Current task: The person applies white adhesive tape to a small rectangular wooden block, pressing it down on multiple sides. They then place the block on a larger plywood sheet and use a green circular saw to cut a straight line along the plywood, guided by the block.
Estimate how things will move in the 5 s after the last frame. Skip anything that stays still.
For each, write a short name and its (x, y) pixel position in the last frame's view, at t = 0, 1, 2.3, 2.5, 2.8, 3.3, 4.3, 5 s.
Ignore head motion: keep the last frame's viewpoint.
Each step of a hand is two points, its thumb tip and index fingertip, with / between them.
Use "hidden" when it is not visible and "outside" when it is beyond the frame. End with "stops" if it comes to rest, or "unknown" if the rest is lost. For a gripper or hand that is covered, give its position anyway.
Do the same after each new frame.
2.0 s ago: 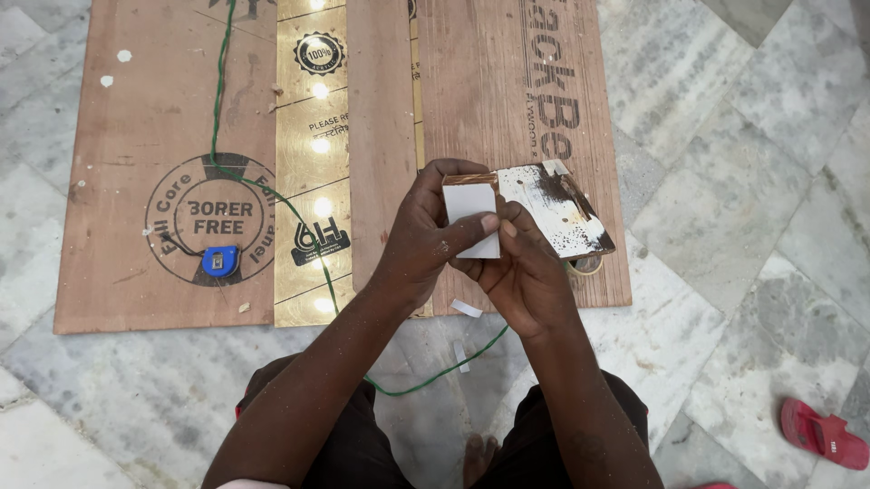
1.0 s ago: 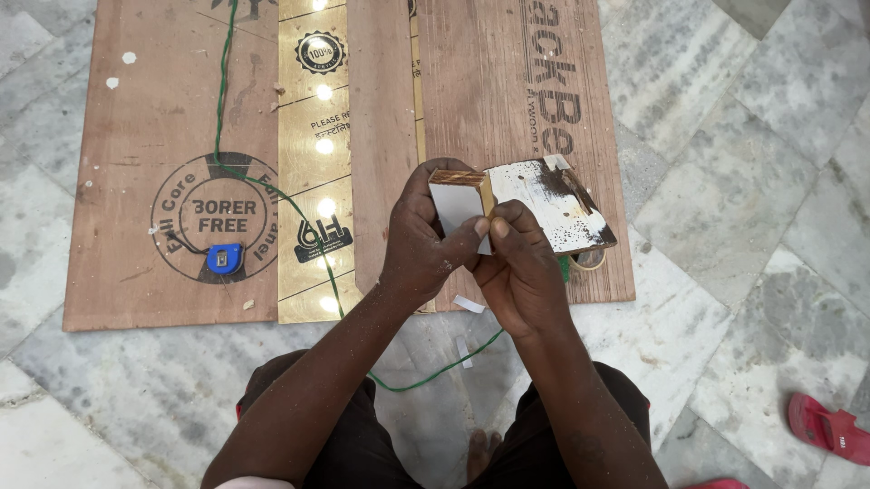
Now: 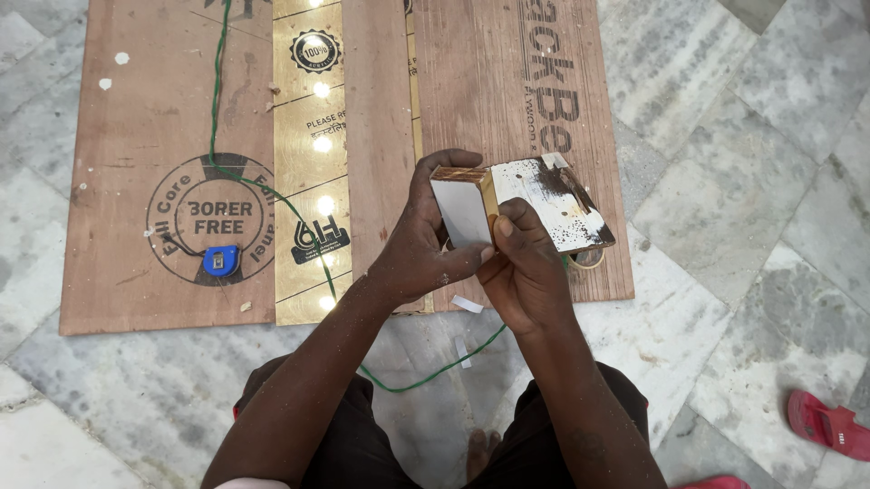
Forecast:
small wooden block with white face: (465, 206) (460, 210) (469, 198) (470, 199) (472, 194) (468, 202) (453, 182) (467, 204)
left hand: (484, 252)/(465, 156) (480, 257)/(459, 170) (470, 224)/(464, 168) (473, 228)/(463, 167) (474, 223)/(468, 168) (462, 222)/(465, 165) (447, 204)/(426, 149) (488, 245)/(468, 177)
right hand: (508, 220)/(502, 214) (502, 227)/(502, 222) (461, 231)/(485, 189) (459, 234)/(484, 191) (459, 230)/(482, 188) (455, 236)/(488, 188) (483, 223)/(515, 162) (461, 251)/(476, 195)

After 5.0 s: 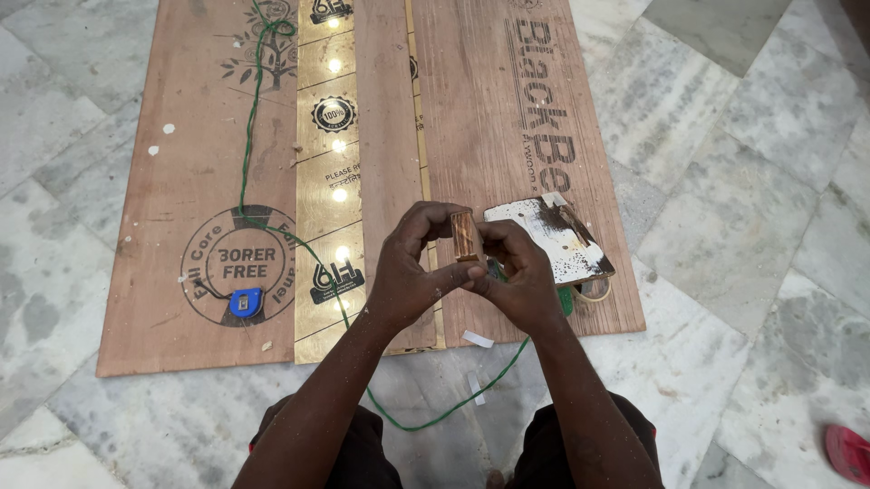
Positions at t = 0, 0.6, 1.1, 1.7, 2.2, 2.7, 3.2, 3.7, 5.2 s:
small wooden block with white face: (465, 238) (470, 236) (476, 236) (494, 220) (468, 229) (482, 222) (441, 219) (451, 296) (455, 310)
long plywood strip: (386, 149) (386, 149) (386, 149) (386, 149) (386, 149) (386, 149) (386, 149) (386, 149) (461, 159)
left hand: (483, 272)/(464, 214) (481, 260)/(468, 209) (467, 243)/(467, 216) (437, 217)/(440, 203) (469, 243)/(463, 205) (491, 245)/(480, 204) (452, 245)/(430, 199) (358, 325)/(356, 272) (378, 314)/(437, 309)
right hand: (462, 280)/(474, 230) (463, 278)/(477, 233) (462, 272)/(481, 233) (488, 251)/(506, 222) (467, 262)/(480, 232) (474, 257)/(489, 224) (439, 241)/(448, 222) (446, 309)/(465, 297) (442, 317)/(467, 313)

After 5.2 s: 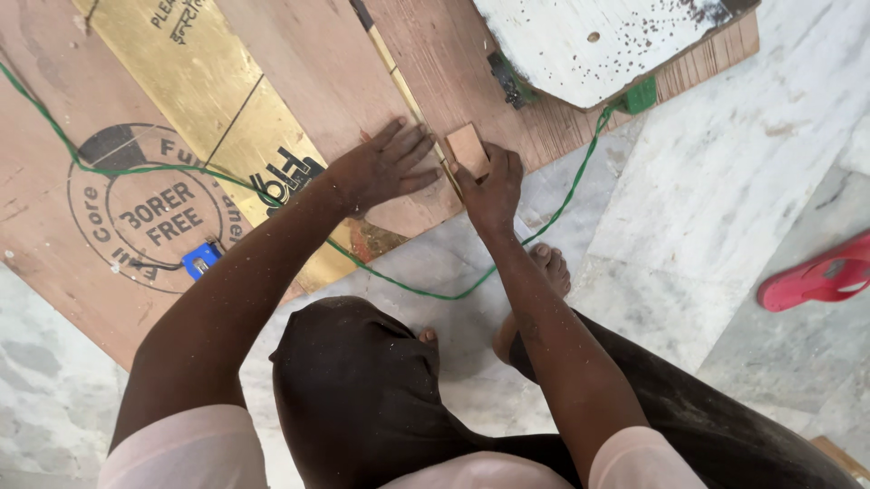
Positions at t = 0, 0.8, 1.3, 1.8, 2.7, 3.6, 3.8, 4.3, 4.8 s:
small wooden block with white face: (468, 151) (441, 167) (441, 165) (438, 164) (470, 146) (434, 161) stops
long plywood strip: (330, 88) (328, 104) (333, 99) (305, 117) (308, 129) (322, 118) (324, 115) (318, 106) (320, 103)
left hand: (372, 204)/(444, 167) (353, 209)/(296, 170) (349, 206)/(343, 210) (317, 223)/(325, 207) (332, 215)/(336, 226) (348, 209)/(337, 218) (350, 207)/(336, 217) (353, 209)/(333, 213) (354, 211)/(333, 220)
right hand: (454, 168)/(485, 147) (442, 180)/(457, 159) (443, 177)/(457, 157) (432, 197)/(461, 155) (459, 169)/(486, 148) (427, 193)/(454, 161) (426, 196)/(453, 161) (439, 181)/(452, 161) (441, 179)/(451, 163)

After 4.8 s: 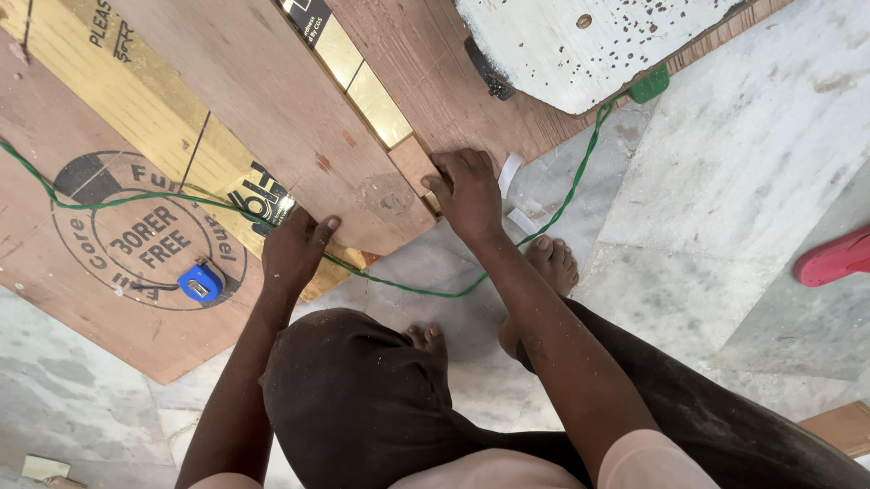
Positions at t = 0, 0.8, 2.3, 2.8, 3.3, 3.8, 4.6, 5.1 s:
long plywood strip: (279, 115) (266, 90) (261, 92) (265, 98) (264, 103) (274, 94) stops
left hand: (338, 220)/(318, 229) (339, 227)/(294, 133) (341, 217)/(294, 195) (343, 219)/(289, 196) (344, 220)/(279, 184) (383, 214)/(312, 113) (383, 212)/(312, 110) (383, 207)/(310, 106)
right hand: (425, 181)/(435, 162) (422, 180)/(430, 155) (424, 178)/(430, 157) (424, 177)/(432, 158) (422, 174)/(435, 155) (425, 175)/(440, 156) (460, 162)/(473, 158) (445, 292)/(450, 278)

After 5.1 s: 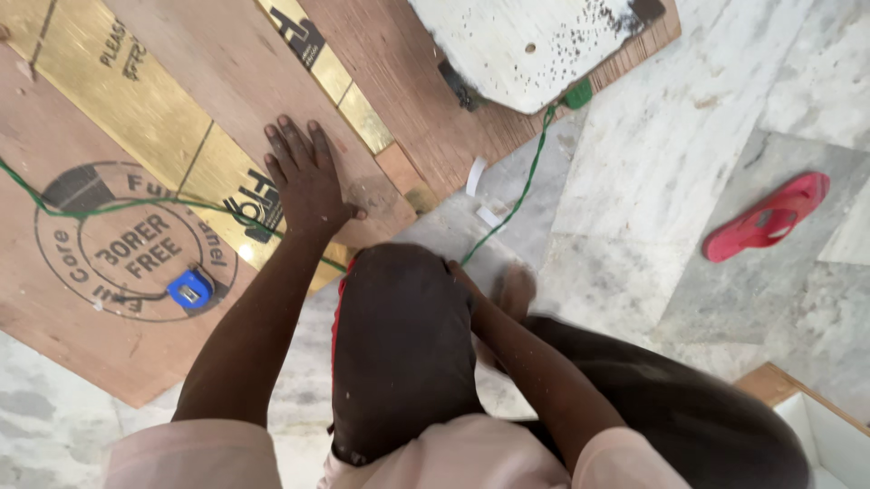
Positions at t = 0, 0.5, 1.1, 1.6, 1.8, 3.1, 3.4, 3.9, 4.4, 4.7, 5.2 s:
small wooden block with white face: (398, 168) (398, 168) hidden hidden hidden (371, 154) (310, 193) (147, 234) (139, 244) stops
blue tape measure: (190, 289) (190, 289) (190, 289) (190, 289) (190, 289) (190, 289) (190, 289) (190, 289) (187, 278) (183, 306) (175, 352)
green power cord: (258, 224) (264, 228) (259, 192) (235, 231) (237, 245) (248, 206) (259, 206) (259, 206) (259, 206) (259, 206) (278, 206)
left hand: (369, 212)/(307, 122) (366, 216)/(309, 124) (344, 171)/(309, 126) (345, 228)/(342, 226) (352, 252)/(344, 247) (354, 224)/(336, 206) (324, 186)/(313, 175) (155, 231)/(142, 235) (203, 257)/(147, 264) (196, 299)/(158, 301) (409, 249)/(403, 245)
right hand: (420, 294)/(424, 283) (416, 280)/(412, 269) (389, 184)/(357, 164) (385, 186)/(345, 161) (382, 182)/(346, 159) (402, 180)/(380, 126) (333, 223)/(290, 166) (417, 236)/(406, 199) (578, 160)/(570, 161) (566, 109)/(533, 121) (485, 174)/(490, 155)

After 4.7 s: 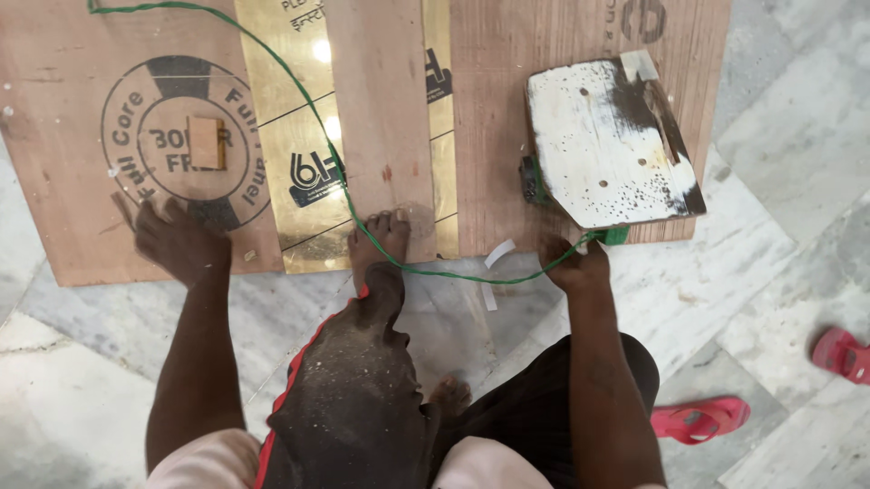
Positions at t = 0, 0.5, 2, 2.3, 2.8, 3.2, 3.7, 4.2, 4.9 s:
blue tape measure: (196, 216) (160, 252) stops
green circular saw with white base plate: (610, 143) (610, 143) (601, 139) (591, 133) (558, 163) (525, 264) (533, 275) (533, 273) (529, 280)
green power cord: (340, 174) (339, 181) (348, 189) (374, 192) (357, 205) (342, 202) (330, 174) stops
left hand: (212, 218)/(180, 199) (416, 278)/(412, 272) (458, 348)/(463, 341) (450, 371)/(465, 370) (448, 412)/(455, 398) (428, 401)/(443, 391) (480, 195)/(472, 184) (496, 187)/(480, 197) (344, 83)/(344, 90)
right hand: (592, 237)/(563, 232) (508, 251)/(519, 239) (609, 200)/(606, 199) (609, 203)/(605, 195) (611, 154)/(596, 153) (555, 265)/(552, 247) (591, 286)/(581, 266) (590, 290)/(580, 269) (583, 294)/(576, 274)

